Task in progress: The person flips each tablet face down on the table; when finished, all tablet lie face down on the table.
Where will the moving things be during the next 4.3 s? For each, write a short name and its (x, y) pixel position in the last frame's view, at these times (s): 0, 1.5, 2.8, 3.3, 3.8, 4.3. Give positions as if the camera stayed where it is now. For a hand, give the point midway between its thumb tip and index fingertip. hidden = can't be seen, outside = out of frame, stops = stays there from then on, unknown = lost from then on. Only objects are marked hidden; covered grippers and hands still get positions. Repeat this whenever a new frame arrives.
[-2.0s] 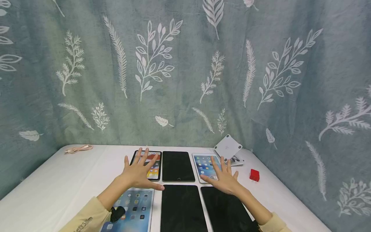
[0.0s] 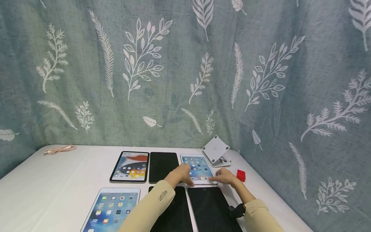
small gold tablet with white bezel: (198, 168) (193, 159) (194, 164) (196, 167) stops
left hand: (195, 177) (202, 159) (197, 172) (197, 177) (191, 175) (167, 174)
right hand: (215, 177) (203, 158) (206, 177) (209, 178) (205, 173) (184, 171)

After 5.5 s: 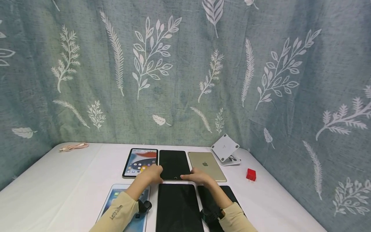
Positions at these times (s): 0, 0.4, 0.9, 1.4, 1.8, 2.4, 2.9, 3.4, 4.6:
small gray tablet with dark screen: (174, 164) (175, 164) (175, 166) (174, 161) (178, 159) (178, 157) (177, 157) (170, 156) (173, 162)
right hand: (189, 177) (189, 177) (191, 172) (193, 164) (193, 158) (188, 154) (184, 157) (178, 170) (184, 179)

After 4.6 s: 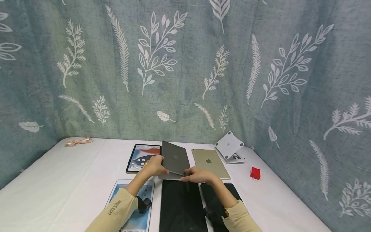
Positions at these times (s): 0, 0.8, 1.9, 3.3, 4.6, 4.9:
small gray tablet with thin black bezel: (144, 158) (144, 158) (145, 159) (145, 152) (137, 150) (132, 148)
left hand: (171, 165) (169, 169) (138, 169) (144, 171) (141, 145) (135, 147)
right hand: (187, 176) (192, 178) (157, 171) (160, 150) (141, 162) (138, 160)

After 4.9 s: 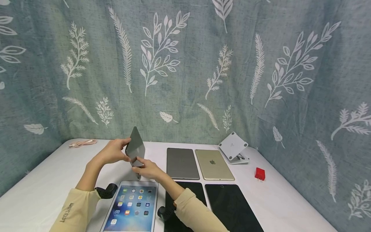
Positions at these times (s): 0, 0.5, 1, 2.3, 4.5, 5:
small gray tablet with thin black bezel: (136, 149) (132, 151) (138, 155) (147, 161) stops
large gold tablet with white bezel: (133, 206) (133, 206) (133, 206) (133, 206) (134, 205) (141, 199)
left hand: (138, 149) (132, 153) (134, 159) (139, 167) (133, 196) (141, 200)
right hand: (141, 161) (139, 163) (147, 167) (164, 171) (160, 176) (160, 168)

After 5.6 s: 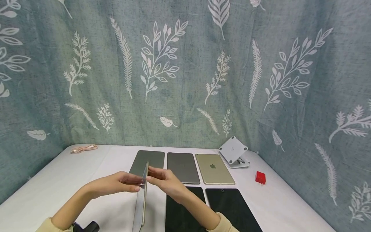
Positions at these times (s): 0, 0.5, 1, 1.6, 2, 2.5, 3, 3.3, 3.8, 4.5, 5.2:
large gold tablet with white bezel: (143, 198) (132, 198) (125, 203) (122, 209) (129, 211) (132, 213) stops
left hand: (149, 181) (141, 170) (131, 171) (120, 184) (123, 195) (124, 199) (150, 191) (170, 191) (176, 204) stops
right hand: (152, 169) (143, 179) (135, 193) (143, 203) (153, 205) (157, 204) (165, 189) (183, 185) (201, 187) (203, 192) (207, 181)

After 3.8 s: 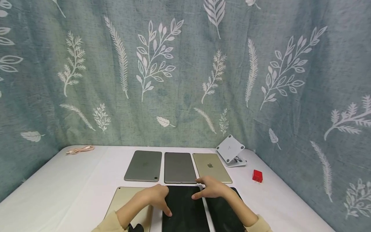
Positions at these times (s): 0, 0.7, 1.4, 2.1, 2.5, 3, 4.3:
large gray tablet with dark screen: (184, 211) (184, 211) (185, 207) (185, 204) (185, 201) (178, 201) (168, 208)
left hand: (173, 203) (172, 204) (172, 201) (178, 201) (183, 203) (184, 174) (162, 190)
right hand: (198, 187) (201, 192) (204, 181) (200, 173) (195, 170) (184, 174) (182, 201)

